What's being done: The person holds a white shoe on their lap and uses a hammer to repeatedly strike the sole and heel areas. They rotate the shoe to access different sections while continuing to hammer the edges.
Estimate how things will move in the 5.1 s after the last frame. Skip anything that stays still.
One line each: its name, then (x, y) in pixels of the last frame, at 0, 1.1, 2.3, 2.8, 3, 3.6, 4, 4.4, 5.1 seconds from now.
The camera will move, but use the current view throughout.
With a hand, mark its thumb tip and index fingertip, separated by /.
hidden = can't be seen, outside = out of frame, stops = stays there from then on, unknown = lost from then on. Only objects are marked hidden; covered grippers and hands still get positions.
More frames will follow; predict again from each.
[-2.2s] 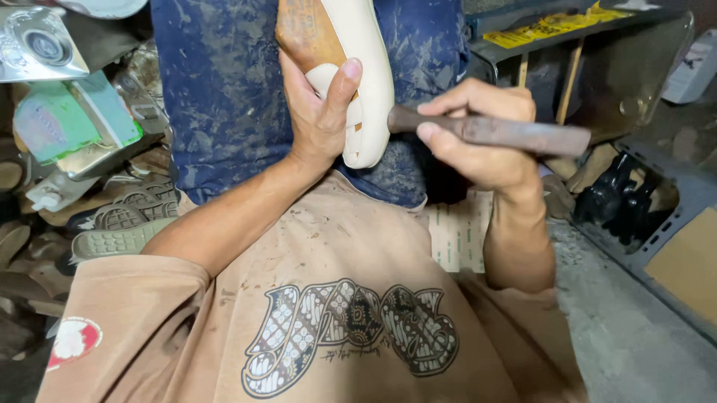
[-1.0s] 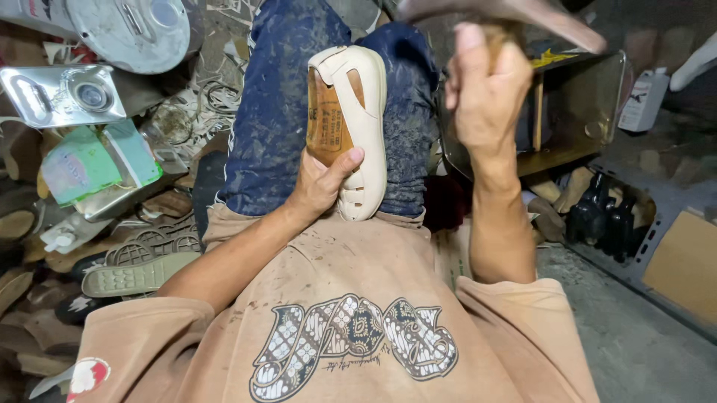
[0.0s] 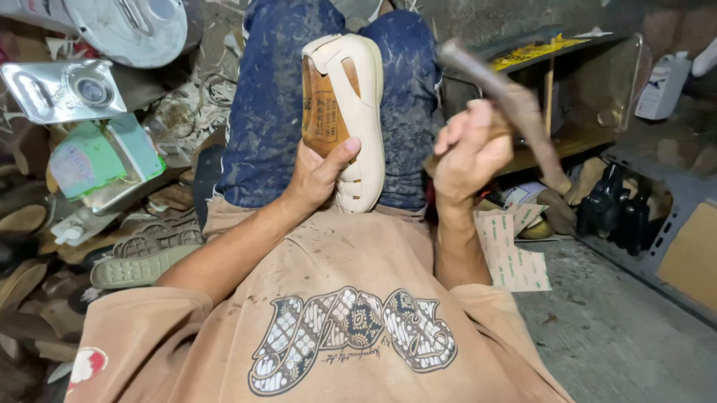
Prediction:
white shoe on a wooden last: (344, 122) (342, 122) (323, 91) (328, 92) (329, 89) (324, 94) (327, 88) stops
cobbler's hammer: (506, 110) (437, 160) (423, 90) (448, 98) (520, 107) (467, 115) (479, 102) (555, 110) (511, 103)
left hand: (361, 140)/(354, 113) (355, 139)/(348, 112) (340, 115)/(319, 80) (342, 118)/(326, 85) (344, 108)/(328, 81) (403, 156)/(398, 114) (397, 108)/(364, 67) (396, 103)/(358, 68) (395, 108)/(363, 63)
right hand: (485, 110)/(458, 105) (417, 166)/(404, 176) (390, 98)/(401, 82) (420, 110)/(430, 122) (471, 108)/(461, 127) (439, 115)/(450, 98) (451, 109)/(464, 81) (526, 111)/(508, 113) (492, 109)/(479, 111)

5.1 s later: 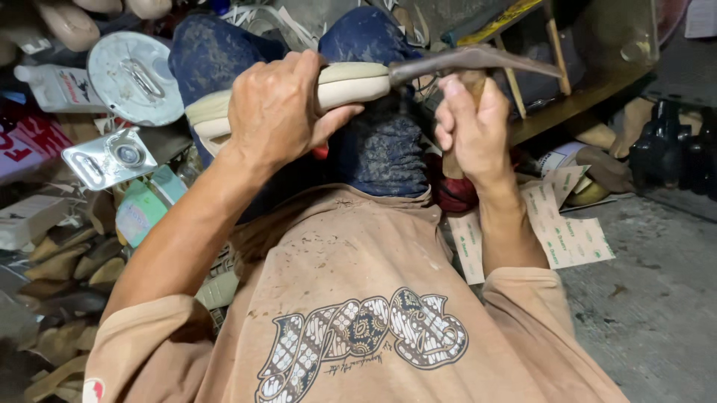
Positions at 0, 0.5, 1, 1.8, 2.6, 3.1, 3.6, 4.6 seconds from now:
white shoe on a wooden last: (288, 103) (344, 125) (343, 125) (346, 121) (334, 125) (333, 126) (330, 113) (316, 131)
cobbler's hammer: (470, 73) (497, 71) (495, 55) (478, 63) (436, 21) (452, 38) (488, 81) (421, 73)
left hand: (358, 108)/(314, 75) (408, 120)/(387, 88) (403, 119)/(382, 92) (402, 119)/(382, 94) (339, 69)/(348, 66) (335, 71)/(342, 72) (343, 166)/(299, 93) (325, 164)/(293, 112)
right hand: (452, 84)/(441, 90) (466, 87)/(465, 127) (441, 85)/(421, 67) (450, 84)/(465, 116) (403, 50)/(405, 76) (434, 57)/(425, 105) (476, 91)/(460, 92) (392, 94)/(397, 110)

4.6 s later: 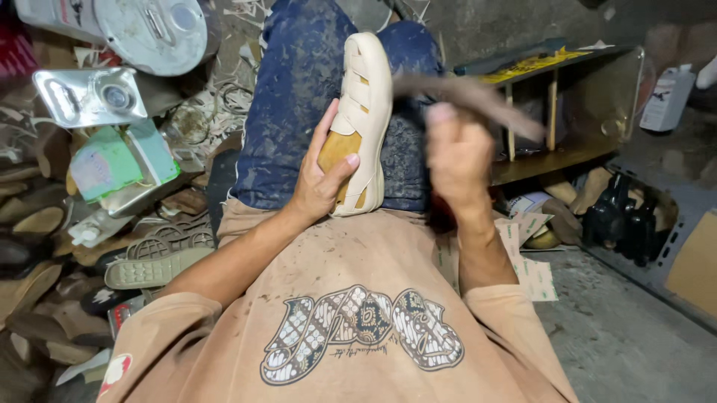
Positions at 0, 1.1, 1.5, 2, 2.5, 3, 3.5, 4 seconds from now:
white shoe on a wooden last: (357, 125) (365, 94) (364, 100) (364, 96) (364, 97) (366, 88) (362, 94) (390, 113)
cobbler's hammer: (468, 98) (462, 85) (513, 101) (514, 106) (512, 118) (528, 140) (509, 173) (513, 149)
left hand: (358, 160)/(335, 101) (351, 104)/(346, 78) (347, 102)/(349, 80) (344, 93)/(347, 73) (344, 90)/(337, 65) (345, 79)/(339, 62) (330, 73)/(351, 68) (378, 174)/(361, 124)
right hand: (439, 111)/(433, 126) (436, 92)/(421, 123) (489, 106)/(477, 106) (482, 113)/(473, 122) (487, 122)/(473, 126) (480, 152)/(467, 143) (484, 173)/(481, 170) (487, 156)/(489, 150)

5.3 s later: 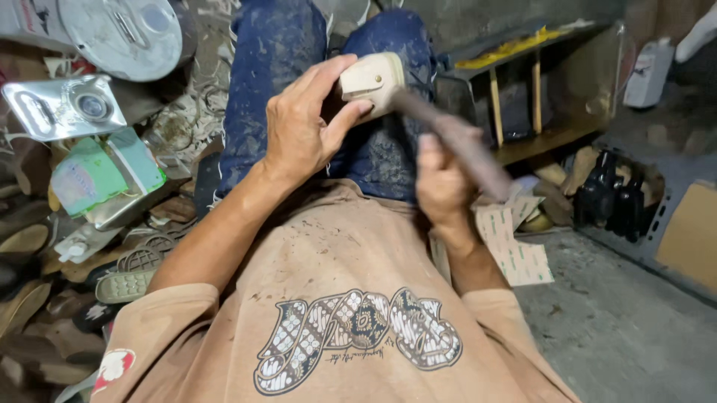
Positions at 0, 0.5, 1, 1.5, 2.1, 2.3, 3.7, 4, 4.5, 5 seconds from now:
white shoe on a wooden last: (367, 87) (353, 97) (348, 91) (345, 91) (331, 93) (338, 70) (341, 66) (340, 61) (337, 69) (336, 70)
cobbler's hammer: (451, 138) (543, 78) (455, 80) (413, 139) (478, 131) (541, 147) (380, 115) (441, 121) (477, 78) (336, 113)
left hand: (367, 96)/(352, 56) (357, 56)/(341, 19) (352, 48)/(340, 21) (341, 51)/(330, 20) (263, 68)/(260, 52) (270, 58)/(269, 38) (284, 53)/(282, 41) (284, 48)/(286, 32) (214, 48)/(286, 32) (205, 55)/(287, 37)
right hand: (453, 137)/(442, 152) (506, 86)/(504, 84) (434, 90)/(437, 83) (397, 146)/(391, 146) (459, 139)/(459, 126) (499, 155)/(498, 143) (371, 119)/(376, 97) (423, 128)/(425, 109) (445, 89)/(454, 73) (327, 118)/(331, 108)

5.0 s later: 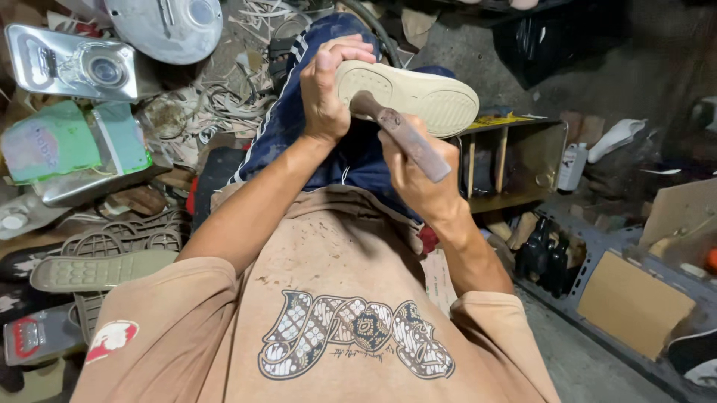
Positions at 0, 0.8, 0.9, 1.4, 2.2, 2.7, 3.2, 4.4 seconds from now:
white shoe on a wooden last: (407, 97) (403, 97) (401, 94) (407, 99) (404, 100) (388, 168) (381, 139) (373, 137)
cobbler's hammer: (400, 131) (442, 149) (479, 164) (517, 134) (470, 150) (527, 197) (511, 140) (514, 118)
left hand: (315, 57)/(369, 62) (319, 56)/(364, 60) (317, 53)/(364, 58) (323, 53)/(364, 56) (319, 56)/(363, 60) (351, 186)/(360, 143) (379, 161)/(366, 112) (377, 164)/(363, 112)
right hand: (392, 134)/(395, 126) (428, 152)/(431, 140) (461, 162)/(462, 161) (502, 136)/(496, 136) (435, 147)/(438, 142) (513, 186)/(491, 193) (500, 138)/(477, 153) (484, 113)/(459, 140)

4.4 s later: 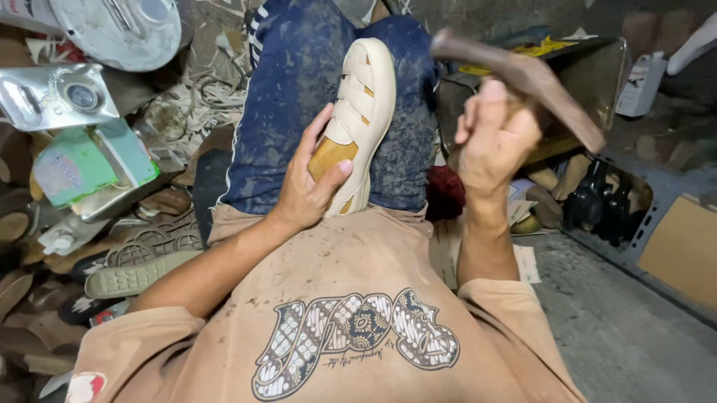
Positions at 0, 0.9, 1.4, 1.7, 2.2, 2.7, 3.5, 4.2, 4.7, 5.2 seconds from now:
white shoe on a wooden last: (354, 127) (357, 99) (358, 99) (361, 96) (361, 96) (376, 104) (324, 130) stops
cobbler's hammer: (518, 84) (454, 73) (443, 117) (471, 110) (456, 140) (441, 198) (387, 206) (391, 241) stops
loose beige rubber sole: (140, 276) (140, 276) (140, 276) (140, 276) (140, 276) (140, 276) (150, 281) (313, 210) (515, 207) (530, 116)
left hand: (355, 162)/(334, 102) (352, 121)/(334, 81) (347, 112)/(336, 76) (347, 107)/(333, 73) (353, 100)/(329, 66) (373, 137)/(338, 83) (152, 275)/(131, 310) (346, 265)/(342, 205) (537, 216)/(556, 123) (263, 111)/(237, 79)
right hand: (476, 85)/(451, 120) (439, 84)/(429, 91) (433, 115)/(420, 143) (458, 119)/(443, 123) (444, 151)/(439, 139) (432, 200)/(436, 208) (421, 179)/(426, 177) (466, 247)/(397, 179) (551, 264)/(497, 188) (530, 106)/(555, 125)

